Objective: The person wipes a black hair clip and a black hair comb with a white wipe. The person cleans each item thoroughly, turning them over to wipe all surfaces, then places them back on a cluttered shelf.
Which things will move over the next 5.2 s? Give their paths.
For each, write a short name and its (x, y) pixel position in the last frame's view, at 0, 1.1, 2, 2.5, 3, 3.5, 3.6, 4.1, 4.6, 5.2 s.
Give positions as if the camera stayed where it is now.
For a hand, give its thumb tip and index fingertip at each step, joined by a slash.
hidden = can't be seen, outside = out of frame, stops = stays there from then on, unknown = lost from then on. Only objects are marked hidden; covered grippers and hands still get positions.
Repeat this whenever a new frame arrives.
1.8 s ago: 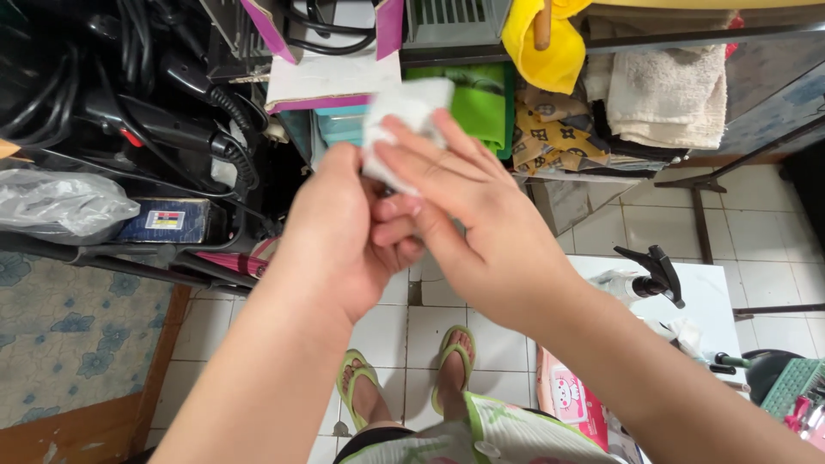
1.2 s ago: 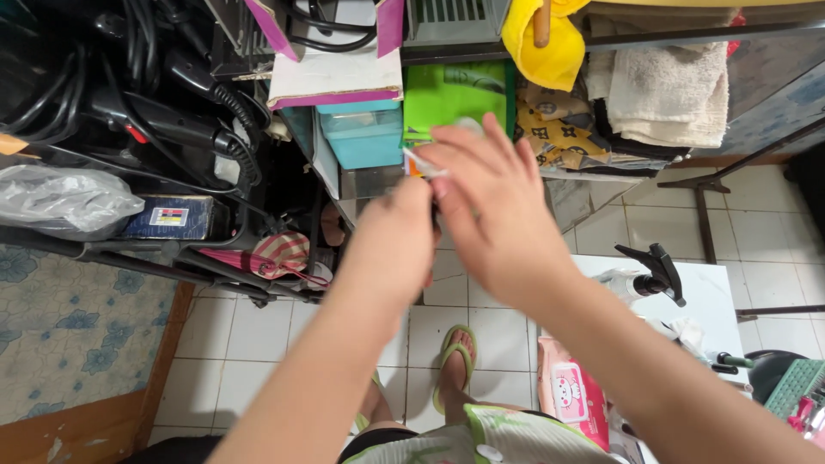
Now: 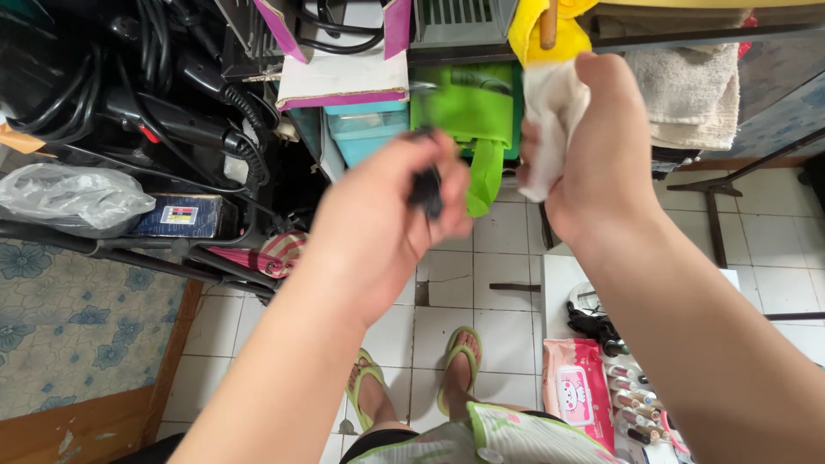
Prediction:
white wipe: (550, 122) (365, 119) (414, 177) (412, 190) (419, 171) (446, 166) (446, 175) (421, 168) (479, 140) (421, 130)
black hair clip: (425, 174) (303, 112) (348, 139) (331, 123) (327, 99) (339, 99) (332, 93) (313, 106) (277, 99) (317, 128)
left hand: (424, 145)/(448, 150) (338, 102)/(370, 100) (356, 118)/(364, 159) (354, 99)/(340, 142) (348, 72)/(357, 120) (401, 89)/(402, 125) (396, 83)/(404, 130) (367, 98)/(359, 124) (311, 68)/(335, 102) (343, 89)/(368, 119)
right hand: (583, 58)/(540, 88) (395, 167)/(360, 93) (394, 154)/(374, 126) (400, 168)/(380, 139) (413, 127)/(407, 170) (438, 109)/(413, 127) (441, 104)/(411, 139) (408, 112)/(395, 132) (499, 74)/(470, 88) (402, 112)/(408, 90)

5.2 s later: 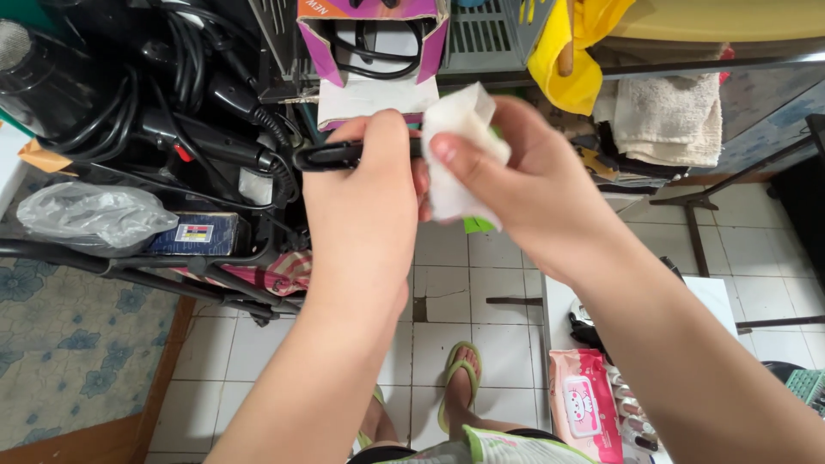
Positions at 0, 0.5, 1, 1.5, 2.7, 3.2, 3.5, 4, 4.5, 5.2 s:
white wipe: (460, 155) (464, 150) (463, 159) (513, 141) (504, 129) (472, 122) (531, 108) (594, 183) (522, 85) (459, 55)
black hair clip: (367, 153) (364, 157) (365, 165) (366, 146) (375, 157) (494, 207) (535, 189) (532, 172) outside hidden
left hand: (393, 118)/(416, 145) (383, 129)/(408, 150) (385, 143)/(413, 165) (371, 118)/(401, 135) (399, 143)/(418, 175) (514, 222)/(508, 221) (535, 230)/(539, 228) (523, 200)/(513, 192) (381, 75)/(387, 128) outside
right hand: (447, 139)/(446, 118) (441, 147)/(421, 151) (430, 161)/(418, 161) (500, 112)/(480, 109) (488, 109)/(485, 118) (491, 117)/(460, 119) (547, 79)/(508, 76) (558, 72)/(548, 130) (531, 30)/(494, 40) outside

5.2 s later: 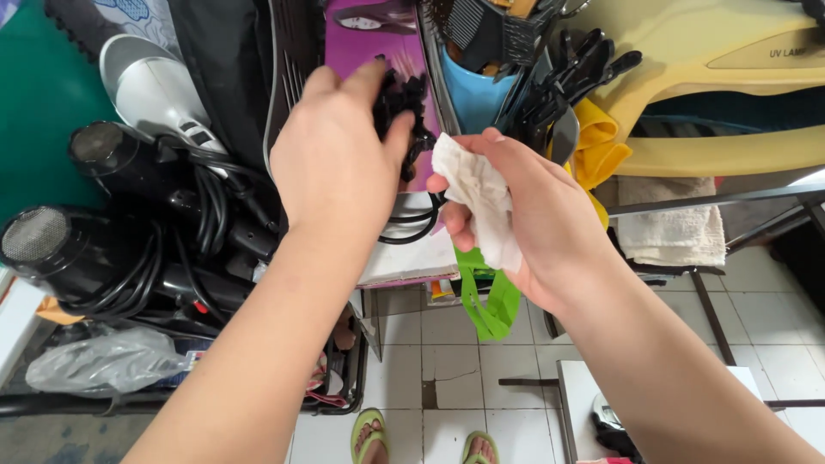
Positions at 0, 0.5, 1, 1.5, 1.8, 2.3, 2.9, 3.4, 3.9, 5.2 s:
white wipe: (480, 197) (461, 205) (425, 238) (389, 328) (364, 325) (280, 263) (296, 275) (273, 201) (328, 160) (308, 144)
left hand: (405, 120)/(378, 71) (393, 135)/(381, 93) (435, 250)/(431, 231) (334, 314)/(360, 342) (377, 339)/(366, 322) (187, 221)/(207, 245) (270, 264)/(279, 224) (266, 156)/(277, 141) (313, 147)/(264, 85) (275, 111)/(307, 116)
right hand: (494, 134)/(448, 150) (451, 177)/(434, 160) (433, 200)/(415, 175) (416, 329)/(392, 302) (376, 296)/(383, 303) (309, 256)/(303, 246) (233, 227)/(276, 238) (262, 177)/(274, 166) (455, 125)/(460, 67) (463, 136)/(459, 87)

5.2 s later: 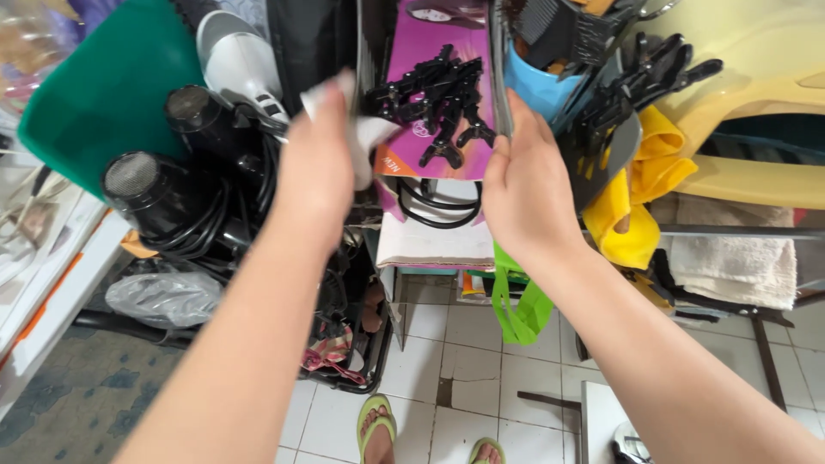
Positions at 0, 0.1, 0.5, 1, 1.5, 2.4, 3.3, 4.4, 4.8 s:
white wipe: (355, 126) (364, 117) (352, 146) (354, 138) (313, 207) (474, 214) (484, 208) (430, 217) (221, 253)
bunch of black hair clips: (434, 101) (434, 101) (434, 101) (434, 101) (434, 101) (451, 90) (465, 78) (357, 127) (190, 207)
left hand: (329, 90)/(358, 100) (328, 59)/(352, 69) (341, 146)/(369, 158) (340, 123)/(358, 145) (277, 188)/(311, 196) (465, 123)/(458, 92) (467, 117)/(438, 61) (384, 163)/(332, 98) (183, 245)/(163, 200)
right hand: (502, 139)/(507, 90) (502, 141)/(507, 90) (504, 137)/(513, 83) (503, 138)/(508, 79) (503, 144)/(506, 79) (514, 178)/(520, 192) (525, 151)/(530, 173) (410, 146)/(405, 133) (184, 204)/(176, 192)

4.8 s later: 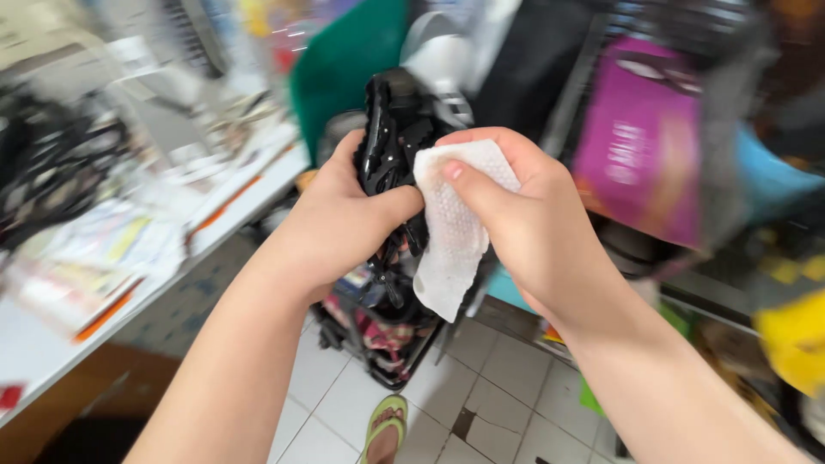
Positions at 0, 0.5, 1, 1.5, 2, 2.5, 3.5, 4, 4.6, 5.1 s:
white wipe: (454, 219) (247, 233) (198, 245) (206, 243) (218, 238) (221, 240) (220, 221) (258, 204) (511, 209) (666, 238)
bunch of black hair clips: (392, 161) (231, 232) (186, 223) (191, 189) (205, 192) (215, 192) (201, 198) (142, 173) stops
left hand: (419, 197)/(403, 149) (209, 239)/(186, 214) (138, 259)/(106, 216) (147, 220)/(129, 197) (155, 232)/(126, 190) (169, 231)/(138, 188) (159, 205)/(66, 152) (165, 177)/(160, 182) (508, 147)/(521, 149) (643, 179)/(642, 128)
right hand: (454, 164)/(441, 151) (234, 198)/(214, 180) (186, 220)/(163, 205) (193, 215)/(172, 199) (210, 208)/(193, 192) (210, 205)/(191, 192) (198, 181)/(193, 169) (220, 166)/(231, 155) (555, 133)/(551, 116) (773, 193)/(802, 188)

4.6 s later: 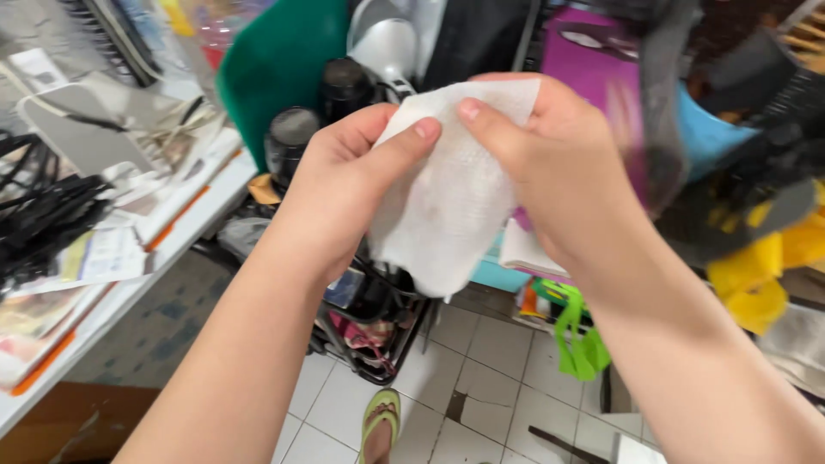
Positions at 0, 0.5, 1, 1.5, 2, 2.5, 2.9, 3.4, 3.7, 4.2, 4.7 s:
white wipe: (445, 187) (590, 196) (585, 168) (588, 97) (586, 121) (599, 121) (603, 145) (584, 119) (584, 78) (576, 67) (580, 87)
left hand: (429, 126)/(444, 128) (561, 145)/(552, 98) (555, 122)/(542, 88) (534, 109)/(532, 88) (540, 125)/(538, 103) (563, 154)/(541, 137) (549, 154)/(528, 153) (534, 152)/(526, 127) (528, 144)/(513, 119) (527, 143)/(517, 123) (531, 150)/(516, 133)
right hand: (471, 108)/(467, 94) (668, 140)/(691, 133) (559, 174)/(570, 154) (550, 92)/(584, 77) (568, 126)/(581, 108) (571, 131)/(582, 106) (578, 174)/(592, 138) (557, 133)/(575, 104) (547, 91)/(570, 66) (546, 79)/(560, 54) (534, 98)/(559, 87)

